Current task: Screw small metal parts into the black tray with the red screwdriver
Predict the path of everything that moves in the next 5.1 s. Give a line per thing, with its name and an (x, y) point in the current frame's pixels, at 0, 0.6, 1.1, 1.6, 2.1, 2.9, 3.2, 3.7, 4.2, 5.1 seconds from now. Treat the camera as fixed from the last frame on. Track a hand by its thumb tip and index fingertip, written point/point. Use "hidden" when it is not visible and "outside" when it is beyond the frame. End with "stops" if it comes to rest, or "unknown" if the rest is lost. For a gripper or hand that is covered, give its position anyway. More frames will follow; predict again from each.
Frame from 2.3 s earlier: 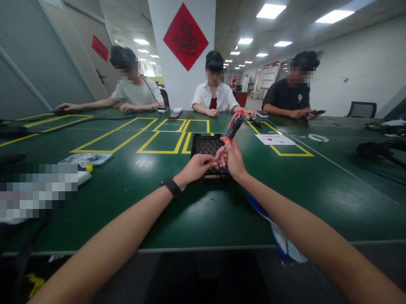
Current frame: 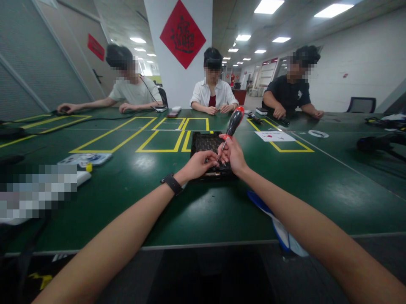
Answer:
red and black screwdriver: (230, 133) (227, 132) (229, 132) (230, 133) (228, 133) (231, 141) (222, 146) (232, 141) (239, 142) (240, 141)
left hand: (219, 163)/(220, 162) (219, 164)/(217, 163) (219, 163)/(218, 163) (220, 165)/(218, 163) (220, 165)/(218, 163) (199, 140)/(205, 144) (193, 138)/(202, 145) (203, 146)/(203, 145) (211, 155)/(209, 153) (212, 154)/(210, 151)
right hand: (229, 137)/(221, 137) (226, 138)/(219, 137) (228, 137)/(221, 136) (228, 138)/(223, 136) (228, 138)/(220, 137) (224, 143)/(224, 141) (217, 150)/(215, 142) (227, 143)/(223, 140) (240, 139)/(235, 139) (241, 139)/(236, 138)

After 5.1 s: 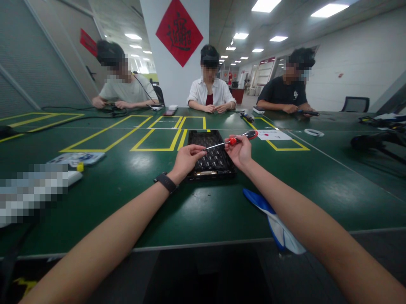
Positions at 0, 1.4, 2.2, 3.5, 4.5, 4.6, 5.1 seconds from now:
red and black screwdriver: (237, 139) (232, 133) (227, 135) (232, 130) (223, 129) (225, 130) (221, 130)
left hand: (208, 153)/(206, 149) (210, 147)/(213, 162) (213, 153)/(215, 168) (223, 160)/(217, 163) (217, 161)/(219, 161) stops
right hand: (238, 137)/(233, 137) (223, 136)/(223, 143) (219, 139)/(221, 144) (222, 134)/(222, 139) (221, 141)/(216, 143) (221, 140)/(218, 143) (219, 143)/(213, 142)

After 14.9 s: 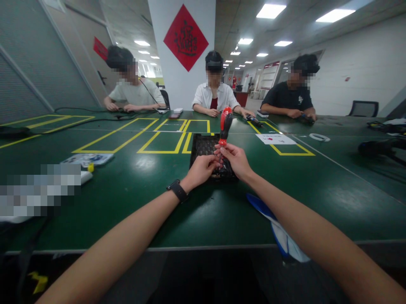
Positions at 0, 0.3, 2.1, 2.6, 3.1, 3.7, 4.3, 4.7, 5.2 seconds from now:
red and black screwdriver: (223, 137) (227, 139) (186, 151) stops
black tray: (211, 156) (211, 156) hidden (321, 170) stops
left hand: (220, 164)/(222, 167) (220, 161)/(220, 165) (186, 158)/(184, 165) stops

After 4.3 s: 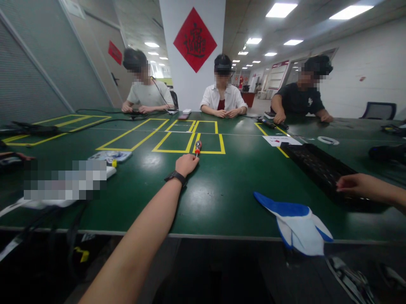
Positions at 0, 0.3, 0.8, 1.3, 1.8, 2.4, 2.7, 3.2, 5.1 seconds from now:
right hand: (338, 191)/(341, 193) (343, 191)/(351, 193) (346, 191)/(355, 192) (339, 191)/(351, 197) (337, 191)/(350, 196) (337, 188)/(351, 196) (337, 181)/(341, 180) (353, 191)/(353, 191) unknown

